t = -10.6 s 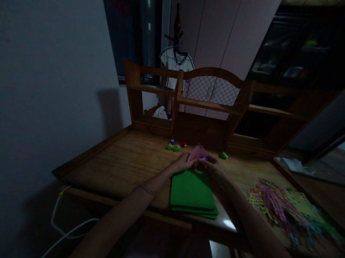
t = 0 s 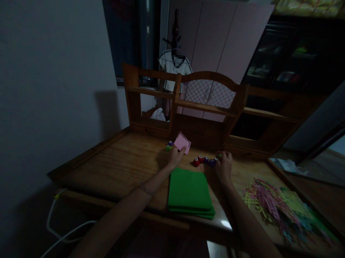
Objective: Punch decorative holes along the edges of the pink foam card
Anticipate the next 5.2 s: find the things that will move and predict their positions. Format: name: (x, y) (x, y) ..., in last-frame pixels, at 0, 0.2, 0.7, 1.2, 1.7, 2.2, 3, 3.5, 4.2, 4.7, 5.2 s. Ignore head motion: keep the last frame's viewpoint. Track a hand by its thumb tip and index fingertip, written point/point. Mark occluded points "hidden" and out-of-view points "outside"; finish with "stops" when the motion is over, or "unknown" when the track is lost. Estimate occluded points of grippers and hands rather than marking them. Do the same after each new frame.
pink foam card: (182, 143) (184, 144) (188, 147) (193, 153) (193, 154) (193, 153) (193, 152) (191, 147) (193, 149) (194, 150) (195, 151)
green craft punch: (219, 156) (219, 156) (219, 156) (221, 157) (220, 157) (217, 158) (222, 158) (212, 153) (204, 155) (202, 156) (201, 157)
left hand: (186, 147)/(184, 152) (187, 148)/(185, 153) (191, 152)/(189, 152) (194, 158)/(193, 158) (195, 159)/(193, 158) (194, 158)/(193, 159) (194, 157)/(193, 157) (191, 151)/(192, 153) unknown
right hand: (220, 159)/(217, 153) (226, 160)/(223, 153) (223, 160)/(223, 155) (221, 161)/(222, 156) (220, 161)/(221, 154) (215, 159)/(219, 153) (219, 158)/(222, 159) (212, 155)/(214, 149) (206, 155)/(205, 154) (205, 155)/(204, 155) (203, 157)/(202, 156)

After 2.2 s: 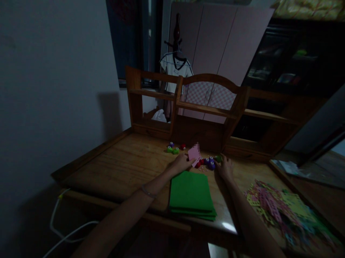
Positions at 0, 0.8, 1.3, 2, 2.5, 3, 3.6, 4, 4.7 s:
green craft punch: (218, 159) (223, 160) (213, 154) (206, 156) (204, 157) (202, 159) (203, 160) stops
left hand: (195, 160)/(194, 160) (195, 159)/(194, 159) (192, 152)/(193, 154) unknown
right hand: (216, 161)/(219, 154) (220, 160)/(223, 160) (213, 156)/(215, 150) (208, 157)/(206, 155) (206, 157)/(205, 157) (204, 158)/(203, 158) (202, 161)/(201, 162) stops

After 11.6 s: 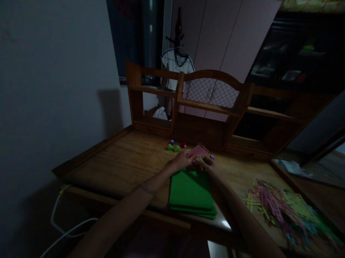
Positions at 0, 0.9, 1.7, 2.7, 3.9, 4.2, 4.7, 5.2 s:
green craft punch: (199, 160) (200, 160) (200, 160) (202, 160) (201, 158) (202, 159) (204, 158) (205, 156)
right hand: (198, 161)/(196, 158) (198, 160)/(197, 162) (198, 161)/(197, 161) (199, 160)/(197, 157) (198, 160)/(197, 157) (199, 159)/(197, 160) (202, 157)/(199, 159) (207, 155)/(203, 157)

